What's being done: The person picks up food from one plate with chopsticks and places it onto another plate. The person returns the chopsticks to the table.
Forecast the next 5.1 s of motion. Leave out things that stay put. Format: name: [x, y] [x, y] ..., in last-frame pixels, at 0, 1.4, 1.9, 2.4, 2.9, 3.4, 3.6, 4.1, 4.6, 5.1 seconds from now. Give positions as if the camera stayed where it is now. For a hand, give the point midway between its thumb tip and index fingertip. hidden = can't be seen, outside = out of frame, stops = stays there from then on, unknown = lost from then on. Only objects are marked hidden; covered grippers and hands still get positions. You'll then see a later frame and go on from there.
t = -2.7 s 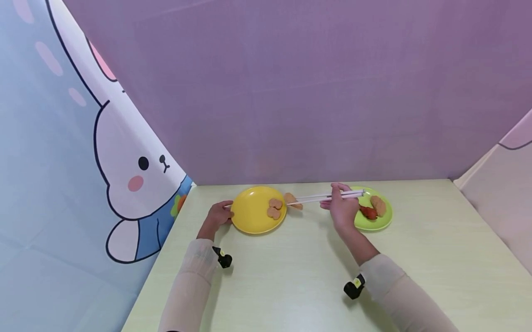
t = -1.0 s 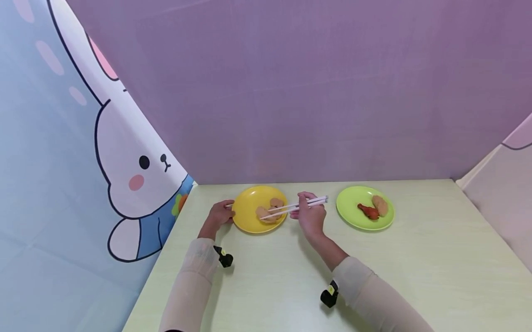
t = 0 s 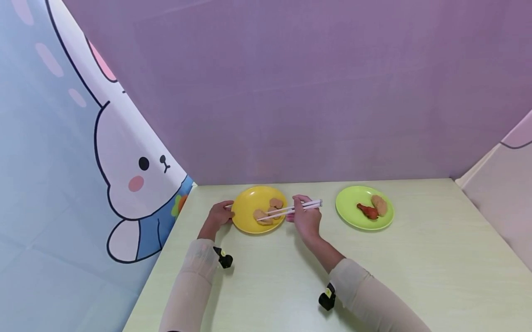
pair of white chopsticks: [290, 209] [311, 205] [324, 203] [339, 202] [354, 201] [368, 201] [376, 203] [388, 205] [401, 207] [410, 211]
right hand: [293, 198] [316, 191] [328, 190] [343, 190] [358, 190] [372, 190] [379, 190] [392, 192] [406, 194] [416, 198]

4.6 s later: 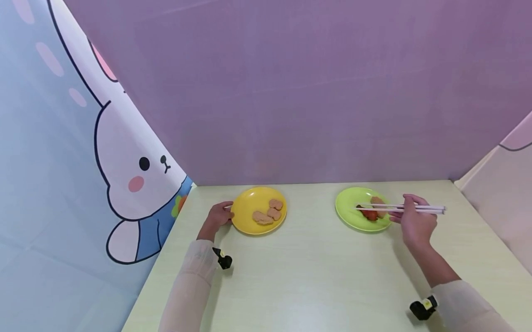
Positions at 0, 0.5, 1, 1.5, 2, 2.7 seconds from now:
pair of white chopsticks: [401, 208] [410, 212] stops
right hand: [405, 195] [416, 199] [418, 200] [418, 202] [419, 201] [418, 197]

